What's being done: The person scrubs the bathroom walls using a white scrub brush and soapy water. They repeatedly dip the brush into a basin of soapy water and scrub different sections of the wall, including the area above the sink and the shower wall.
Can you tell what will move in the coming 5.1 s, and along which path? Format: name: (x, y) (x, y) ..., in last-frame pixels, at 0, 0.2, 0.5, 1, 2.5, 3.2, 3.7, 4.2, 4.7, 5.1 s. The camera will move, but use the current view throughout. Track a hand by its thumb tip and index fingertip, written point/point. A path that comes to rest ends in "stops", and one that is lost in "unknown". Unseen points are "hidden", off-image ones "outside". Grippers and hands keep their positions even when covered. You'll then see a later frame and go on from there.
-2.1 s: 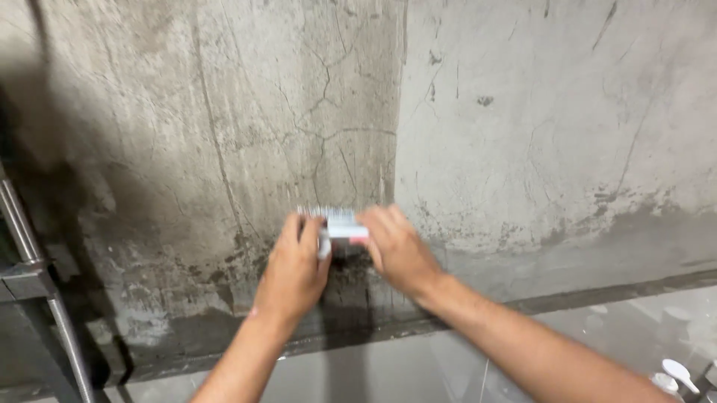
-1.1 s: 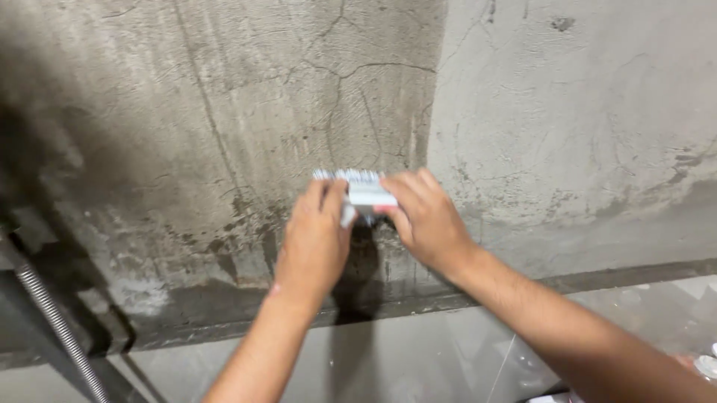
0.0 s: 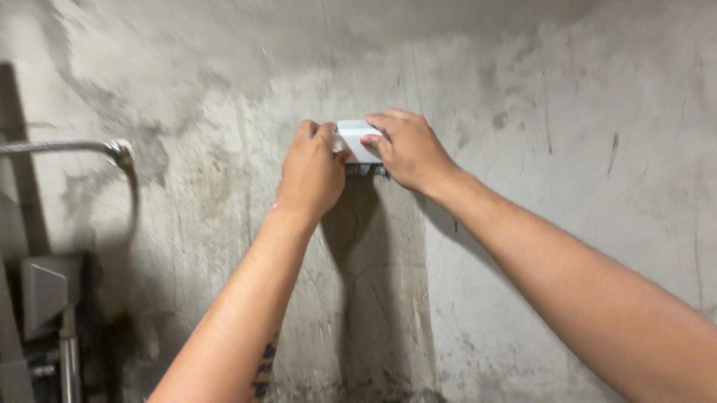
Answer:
white scrub brush: (357, 146) (365, 198) (378, 325) (382, 334) outside (306, 204) (286, 188) (298, 393) outside (400, 247)
left hand: (343, 154)/(333, 128) (354, 207)/(342, 182) (371, 348)/(360, 316) (371, 355)/(359, 320) outside (297, 225)/(286, 195) (275, 196)/(264, 172) outside/(280, 386) outside (385, 264)/(373, 235)
right hand: (365, 137)/(366, 121) (374, 193)/(374, 177) (399, 336)/(395, 312) (402, 342)/(400, 318) outside (327, 210)/(325, 190) (292, 182)/(297, 167) outside/(313, 385) outside (409, 261)/(419, 223)

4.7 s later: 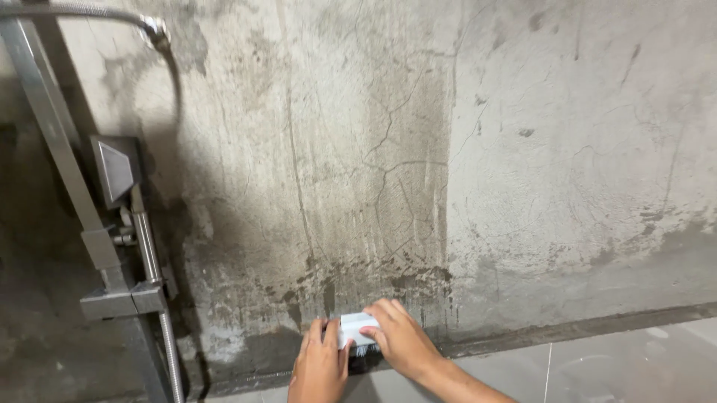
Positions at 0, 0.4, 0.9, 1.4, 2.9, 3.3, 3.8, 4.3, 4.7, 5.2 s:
white scrub brush: (356, 334) (434, 131) outside (480, 69) (515, 25) (483, 82) (460, 251) (471, 197) (497, 1) (478, 203)
left hand: (349, 341)/(337, 313) (421, 145)/(413, 119) outside (469, 77)/(461, 50) (499, 43)/(493, 12) (471, 91)/(461, 67) (451, 274)/(440, 255) (459, 213)/(446, 194) (484, 3)/outside (476, 215)/(463, 196)
right hand: (364, 328)/(366, 310) (440, 144)/(450, 113) outside (488, 70)/(491, 53) (533, 31)/(534, 8) (501, 81)/(497, 67) (486, 262)/(483, 247) (496, 204)/(487, 186) outside (498, 208)/(492, 193)

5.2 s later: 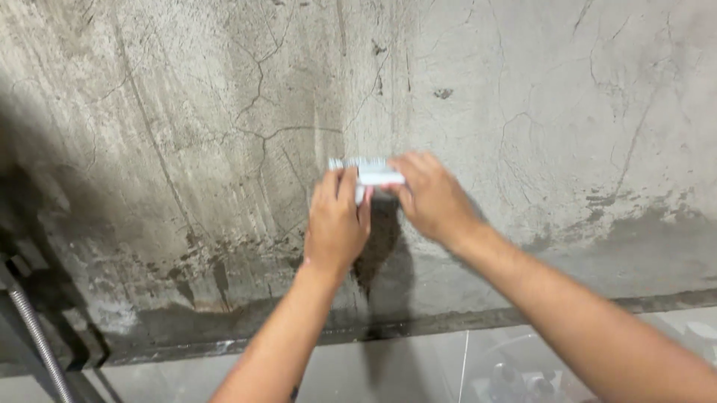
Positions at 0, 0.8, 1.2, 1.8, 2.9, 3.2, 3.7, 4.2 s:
white scrub brush: (372, 177) outside outside outside outside outside outside outside
left hand: (368, 191)/(354, 168) outside outside outside outside outside outside outside
right hand: (395, 185)/(392, 165) outside/(366, 394) outside outside outside outside outside outside

